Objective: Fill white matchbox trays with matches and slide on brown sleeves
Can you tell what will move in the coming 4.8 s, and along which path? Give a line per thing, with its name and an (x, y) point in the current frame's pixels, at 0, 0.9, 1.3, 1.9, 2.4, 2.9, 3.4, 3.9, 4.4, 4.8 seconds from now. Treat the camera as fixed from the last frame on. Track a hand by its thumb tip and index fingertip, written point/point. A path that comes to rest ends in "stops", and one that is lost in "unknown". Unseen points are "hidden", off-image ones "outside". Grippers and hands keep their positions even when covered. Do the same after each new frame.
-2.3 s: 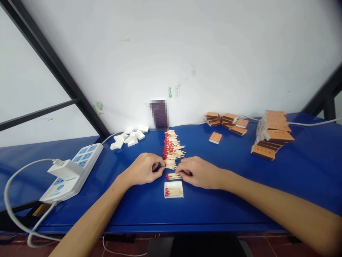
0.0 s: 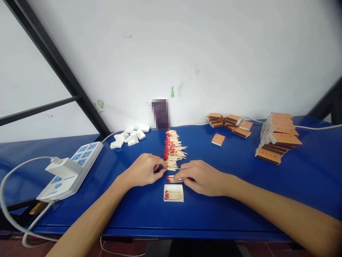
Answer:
left hand: (164, 170)/(165, 172) (161, 171)/(163, 170) (162, 173)/(165, 173) (161, 171)/(168, 171) (162, 175)/(174, 173) (163, 177)/(172, 174) (166, 178)/(170, 176) (170, 178)/(172, 176) stops
right hand: (183, 178)/(173, 182) (179, 175)/(171, 171) (180, 174)/(175, 175) (183, 170)/(185, 177) (185, 170)/(181, 171) (185, 169)/(183, 174) (182, 171)/(182, 176) (179, 182)/(177, 174) (179, 174)/(178, 176) (179, 175)/(180, 176)

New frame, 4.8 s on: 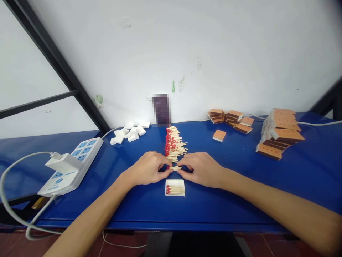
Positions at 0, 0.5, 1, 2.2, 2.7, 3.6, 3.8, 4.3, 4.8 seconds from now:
right hand: (180, 170)/(181, 172) (179, 168)/(178, 169) (179, 172)/(176, 167) (181, 168)/(182, 171) (180, 168)/(184, 169) (183, 169)/(184, 171) (183, 171)/(182, 171) (185, 171)/(183, 169) (185, 177)/(185, 172)

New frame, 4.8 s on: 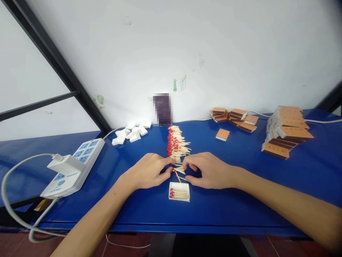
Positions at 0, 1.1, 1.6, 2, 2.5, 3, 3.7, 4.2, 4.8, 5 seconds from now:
left hand: (171, 169)/(175, 169) (177, 170)/(173, 170) (177, 171)/(171, 169) (178, 171)/(172, 169) (177, 172)/(171, 171) (178, 173)/(171, 172) (176, 172)/(172, 173) stops
right hand: (189, 178)/(189, 173) (182, 173)/(186, 173) stops

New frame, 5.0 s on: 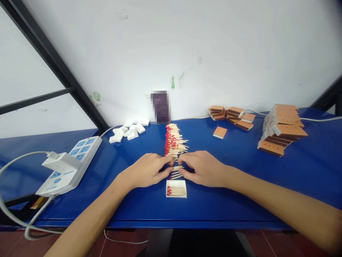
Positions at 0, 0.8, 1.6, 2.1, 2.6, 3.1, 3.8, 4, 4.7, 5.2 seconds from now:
right hand: (181, 169)/(184, 169) (181, 167)/(184, 168) (181, 166)/(184, 169) (181, 167)/(183, 168) (181, 167)/(183, 168) (181, 164)/(184, 168) (181, 176)/(176, 169) (180, 170)/(178, 171) (181, 170)/(179, 170) (181, 170)/(182, 172)

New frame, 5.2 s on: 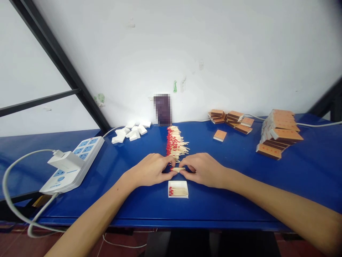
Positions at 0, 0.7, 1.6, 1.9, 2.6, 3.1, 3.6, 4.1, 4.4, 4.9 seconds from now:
small bunch of red-tipped matches: (178, 169) (178, 169) (178, 167) (179, 167) (178, 183) (178, 189) stops
left hand: (177, 173)/(172, 169) (178, 172)/(172, 170) (177, 170)/(170, 169) (176, 169)/(172, 167) (173, 189)/(168, 190) (171, 178)/(167, 177) (167, 175)/(164, 174) (174, 197)/(165, 189) (174, 195)/(166, 196) (170, 193)/(167, 198)
right hand: (182, 171)/(183, 173) (182, 170)/(183, 173) (182, 169)/(187, 171) (181, 169)/(185, 169) (182, 189)/(188, 189) (184, 172)/(181, 174) (186, 176)/(188, 179) (186, 187)/(184, 184) (184, 185)/(184, 183) (182, 185)/(186, 184)

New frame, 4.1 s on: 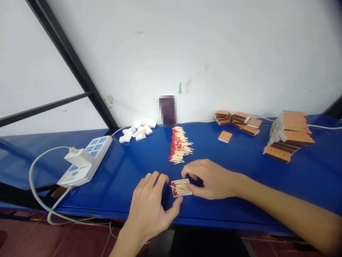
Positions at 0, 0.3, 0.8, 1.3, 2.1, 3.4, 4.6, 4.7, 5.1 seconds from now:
white matchbox tray: (182, 188) (181, 187) (180, 187) (181, 187) (182, 179) (183, 188) stops
small bunch of red-tipped matches: (181, 188) (181, 187) (180, 186) (181, 187) (182, 179) (182, 188) stops
left hand: (178, 195)/(169, 187) (177, 193)/(169, 194) (173, 191)/(170, 196) (175, 191)/(172, 192) (175, 192)/(174, 180) (177, 193)/(180, 196) (161, 140)/(161, 143) (159, 141)/(160, 144) (168, 159)/(168, 160)
right hand: (189, 186)/(187, 183) (187, 184)/(187, 182) (185, 184)/(190, 183) (190, 194)/(185, 181) (189, 187)/(184, 178) (188, 186)/(195, 187) (188, 166)/(186, 167) stops

